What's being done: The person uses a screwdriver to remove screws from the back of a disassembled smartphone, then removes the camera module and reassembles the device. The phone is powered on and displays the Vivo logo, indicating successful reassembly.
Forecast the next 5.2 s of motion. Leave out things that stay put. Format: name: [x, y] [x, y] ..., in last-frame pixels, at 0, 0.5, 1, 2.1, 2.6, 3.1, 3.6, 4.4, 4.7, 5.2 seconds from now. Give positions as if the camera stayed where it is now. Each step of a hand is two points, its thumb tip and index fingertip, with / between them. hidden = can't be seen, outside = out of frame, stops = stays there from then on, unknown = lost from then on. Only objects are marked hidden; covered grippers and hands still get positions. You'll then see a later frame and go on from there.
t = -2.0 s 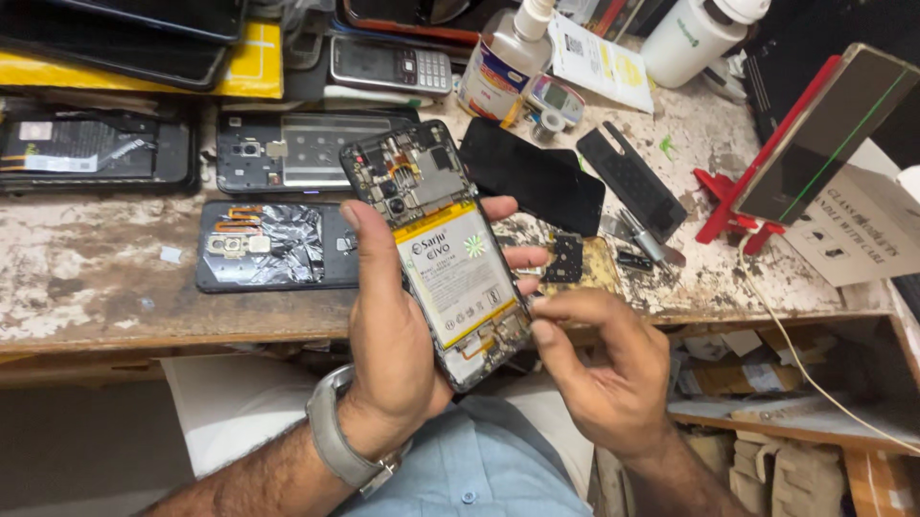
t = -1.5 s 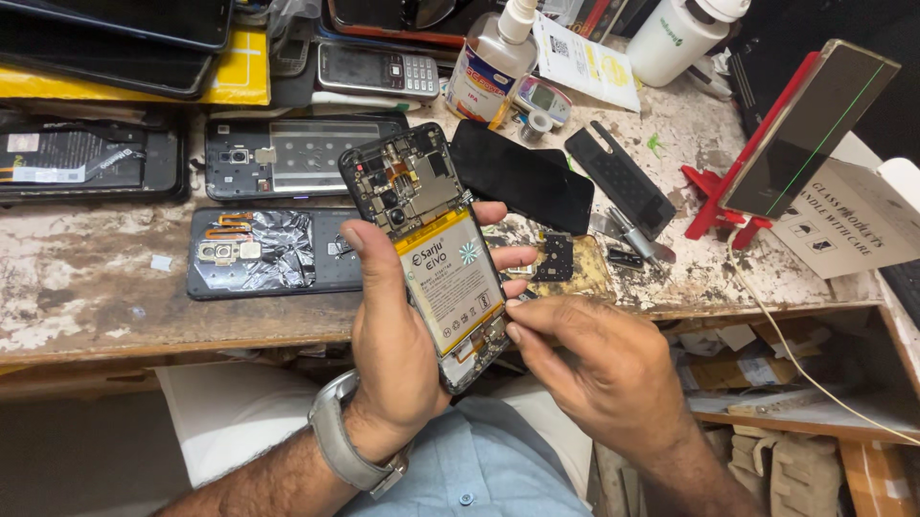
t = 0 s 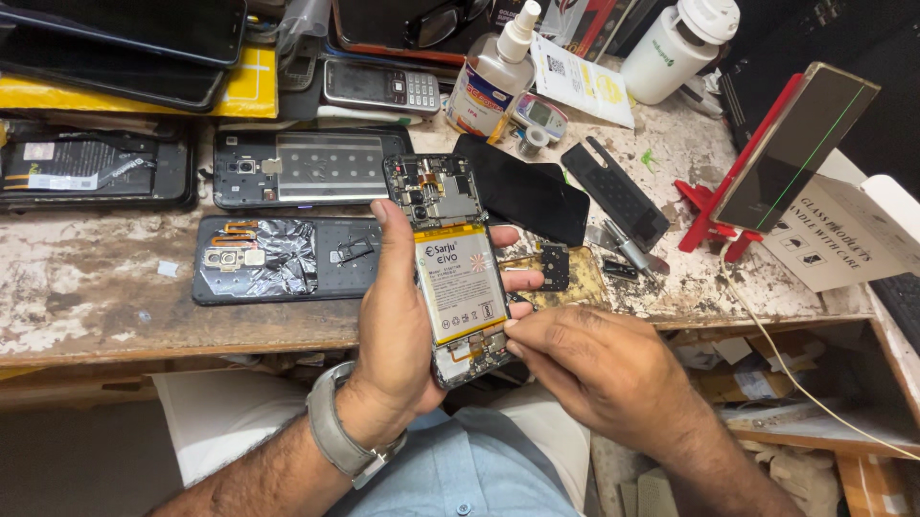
Vivo smartphone with open back: [451, 269] [439, 266] [448, 270] [436, 268] [441, 273] [437, 270] [450, 284] [433, 267] [440, 266] [430, 279]
left hand: [371, 209]/[487, 209] [358, 211]/[484, 214] [369, 210]/[490, 214] [346, 226]/[498, 219] [348, 246]/[499, 231] [367, 274]/[493, 228] [402, 346]/[518, 254] [337, 251]/[502, 231] [337, 249]/[503, 233] [370, 332]/[496, 235]
right hand: [515, 353]/[519, 327] [519, 337]/[515, 315] [518, 351]/[516, 324] [548, 332]/[539, 310] [539, 328]/[526, 313] [523, 345]/[522, 315] [527, 343]/[515, 309] [533, 336]/[520, 327] [545, 332]/[525, 330] [524, 343]/[519, 331]

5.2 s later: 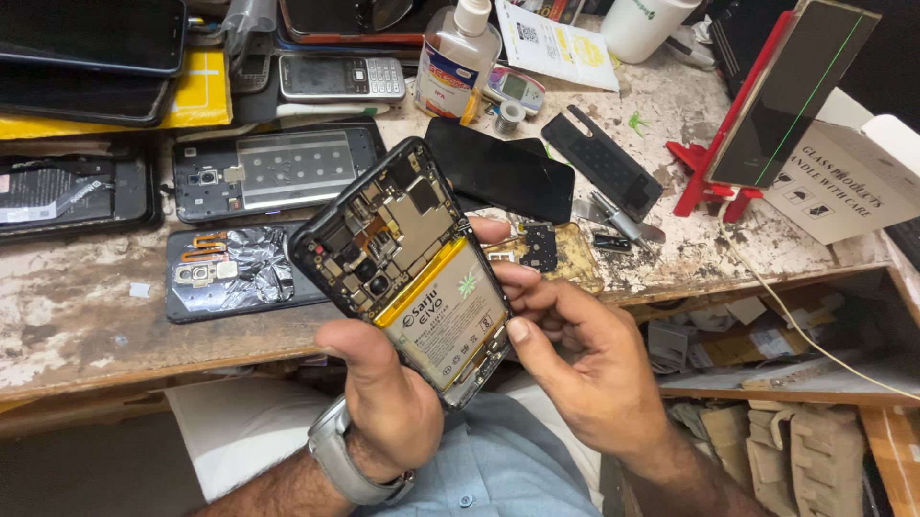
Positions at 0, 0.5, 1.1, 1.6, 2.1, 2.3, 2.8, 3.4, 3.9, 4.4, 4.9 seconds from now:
Vivo smartphone with open back: [407, 273] [401, 273] [424, 305] [428, 302] [434, 300] [426, 302] [441, 311] [450, 317] [446, 296] [439, 297] [399, 265]
left hand: [323, 341]/[469, 220] [312, 309]/[450, 226] [336, 310]/[455, 267] [368, 314]/[456, 271] [362, 287]/[459, 261] [354, 287]/[460, 251] [361, 279]/[484, 253] [387, 270]/[501, 281] [367, 232]/[498, 247] [367, 232]/[492, 238] [304, 227]/[438, 188]
right hand: [516, 328]/[511, 316] [498, 319]/[495, 308] [469, 338]/[470, 258] [440, 349]/[465, 264] [452, 328]/[474, 262] [456, 326]/[471, 271] [510, 279]/[524, 220] [485, 273]/[492, 192] [535, 248]/[514, 225] [514, 285]/[485, 261] [473, 331]/[477, 266]

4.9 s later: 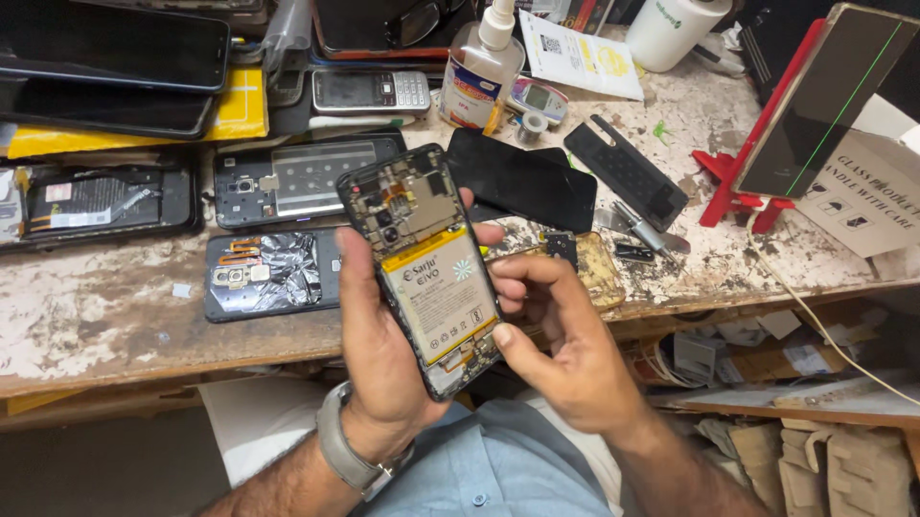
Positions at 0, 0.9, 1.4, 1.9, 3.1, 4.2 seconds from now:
Vivo smartphone with open back: [424, 270] [472, 124] outside [423, 6] [427, 28] [443, 17]
left hand: [335, 232]/[463, 196] [420, 32]/[465, 39] [444, 27]/outside [437, 63]/outside [450, 85]/outside [435, 88]/outside
right hand: [496, 336]/[501, 272] [495, 190]/[502, 99] [465, 83]/outside [480, 104]/[494, 22] [489, 122]/[500, 44] [503, 101]/[517, 26]

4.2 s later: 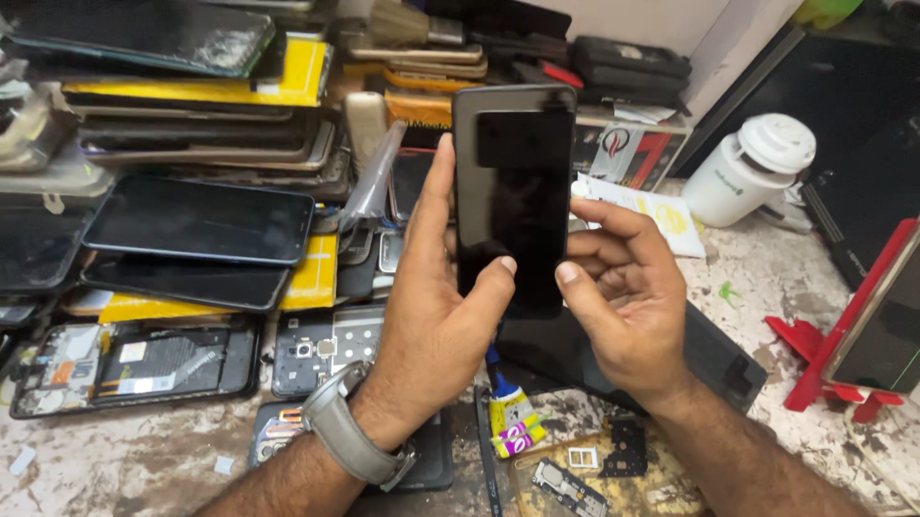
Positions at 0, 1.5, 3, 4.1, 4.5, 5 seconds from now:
Vivo smartphone with open back: [513, 201] [475, 258] [505, 280] [500, 237] [518, 230] [529, 233]
left hand: [503, 268]/[441, 140] [409, 226]/[563, 203] [449, 249]/[573, 303] [532, 262]/[475, 173] [471, 225]/[474, 163] [483, 225]/[486, 159]
right hand: [564, 269]/[580, 205] [598, 315]/[616, 248] [560, 364]/[600, 227] [554, 285]/[546, 231] [570, 254]/[555, 221] [581, 242]/[566, 228]

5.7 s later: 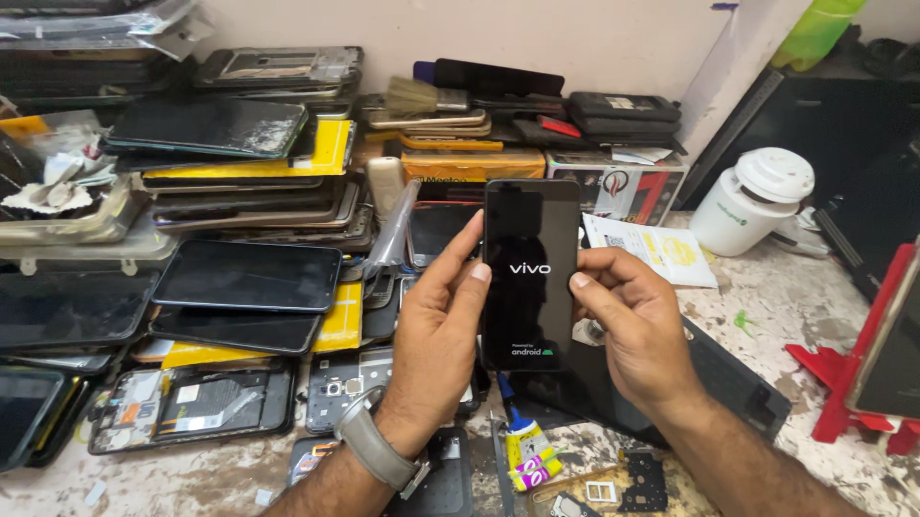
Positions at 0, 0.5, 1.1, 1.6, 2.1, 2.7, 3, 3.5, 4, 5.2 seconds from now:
Vivo smartphone with open back: [529, 274] [535, 272] [532, 271] [524, 277] [487, 279] [497, 276] [528, 277] [517, 280] [491, 299] [521, 273]
left hand: [485, 268]/[488, 211] [489, 269]/[492, 211] [488, 268]/[491, 209] [482, 274]/[483, 218] [441, 289]/[434, 230] [452, 293]/[441, 236] [485, 273]/[483, 212] [477, 279]/[466, 218] [520, 291]/[507, 236] [473, 275]/[469, 224]
right hand: [579, 279]/[565, 267] [582, 276]/[571, 263] [582, 277]/[568, 266] [574, 284]/[560, 273] [546, 296]/[542, 283] [552, 292]/[549, 273] [577, 283]/[565, 271] [564, 288]/[558, 276] [524, 301]/[519, 281] [564, 279]/[556, 270]

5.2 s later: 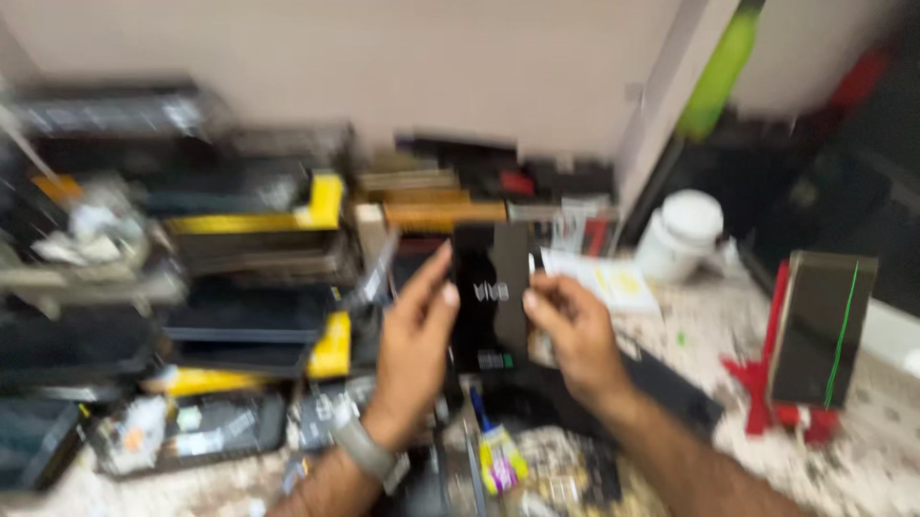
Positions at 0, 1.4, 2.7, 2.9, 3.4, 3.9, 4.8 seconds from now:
Vivo smartphone with open back: [492, 296] [488, 297] [490, 297] [490, 296] [491, 296] [490, 296] [466, 324]
left hand: [449, 295]/[446, 254] [453, 294]/[453, 249] [452, 293]/[466, 266] [452, 290]/[466, 264] [451, 292]/[465, 266] [452, 292]/[466, 266] [418, 264]/[443, 303]
right hand: [530, 301]/[524, 294] [530, 302]/[518, 292] [530, 299]/[519, 291] [530, 298]/[519, 290] [530, 299]/[518, 289] [530, 298]/[518, 291] [508, 330]/[504, 316]

